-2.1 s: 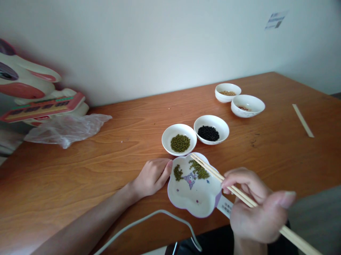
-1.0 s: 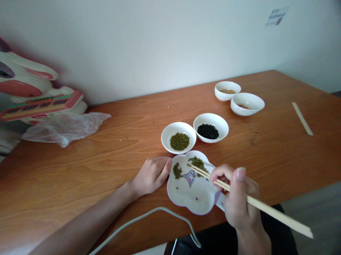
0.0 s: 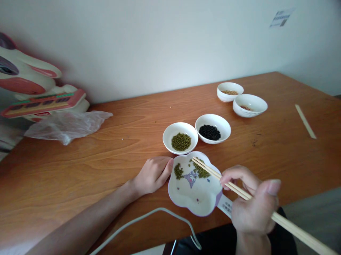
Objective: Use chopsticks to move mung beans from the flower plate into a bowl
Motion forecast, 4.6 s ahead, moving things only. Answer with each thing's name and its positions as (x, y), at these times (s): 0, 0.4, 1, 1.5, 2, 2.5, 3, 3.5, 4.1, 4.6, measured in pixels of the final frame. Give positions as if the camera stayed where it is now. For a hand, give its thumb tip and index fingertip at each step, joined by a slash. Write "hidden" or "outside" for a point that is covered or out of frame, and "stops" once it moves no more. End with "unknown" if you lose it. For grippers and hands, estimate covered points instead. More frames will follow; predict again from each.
pair of wooden chopsticks: (248, 197) (250, 201) (251, 203) (249, 199) (251, 201) (252, 196) (248, 201) (256, 206) (246, 198) (246, 200)
right hand: (271, 182)/(221, 187) (246, 173)/(212, 188) (246, 174)/(213, 188) (244, 171)/(212, 187) (246, 173)/(213, 188) (318, 210)/(226, 182) (269, 188)/(224, 195) (251, 179)/(217, 193) (267, 185)/(222, 194) (267, 187)/(224, 198)

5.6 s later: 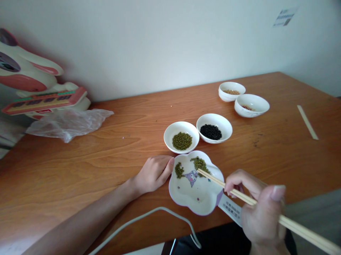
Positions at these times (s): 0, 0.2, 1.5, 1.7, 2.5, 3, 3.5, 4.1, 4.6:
pair of wooden chopsticks: (253, 203) (247, 200) (261, 204) (263, 206) (247, 199) (249, 199) (255, 202) (259, 195) (255, 196)
right hand: (278, 190)/(228, 198) (268, 186)/(225, 198) (255, 175)/(220, 191) (258, 177)/(221, 192) (239, 171)/(212, 185) (243, 171)/(213, 186) (251, 173)/(215, 188) (266, 165)/(214, 170) (276, 179)/(231, 191)

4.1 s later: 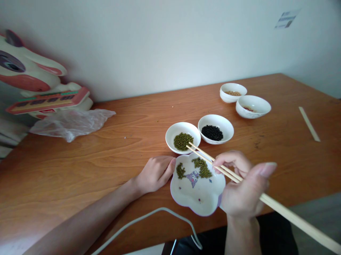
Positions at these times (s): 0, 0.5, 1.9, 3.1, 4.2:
pair of wooden chopsticks: (262, 197) (258, 198) (270, 203) (270, 204) (251, 195)
right hand: (269, 168)/(217, 172) (279, 181)/(234, 192) (268, 176)/(226, 186) (265, 175)/(225, 185) (275, 179)/(227, 188)

